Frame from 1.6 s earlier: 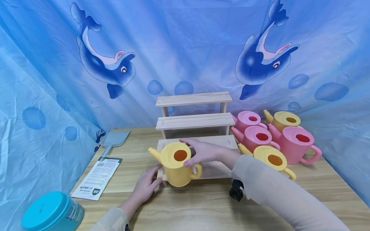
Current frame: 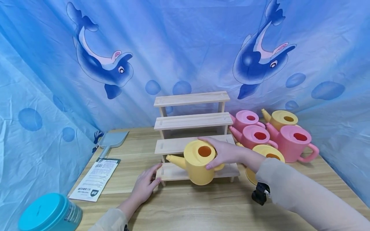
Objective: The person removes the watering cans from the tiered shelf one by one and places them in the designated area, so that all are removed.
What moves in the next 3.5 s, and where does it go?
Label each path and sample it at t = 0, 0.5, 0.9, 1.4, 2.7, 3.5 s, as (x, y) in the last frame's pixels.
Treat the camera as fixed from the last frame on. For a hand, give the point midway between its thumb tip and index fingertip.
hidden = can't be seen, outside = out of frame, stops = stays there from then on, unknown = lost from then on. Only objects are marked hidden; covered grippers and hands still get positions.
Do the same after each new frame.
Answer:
yellow watering can: (200, 162) (209, 161) (221, 155) (243, 139) (310, 143) (312, 162)
right hand: (198, 153) (207, 150) (220, 143) (246, 125) (318, 125) (319, 143)

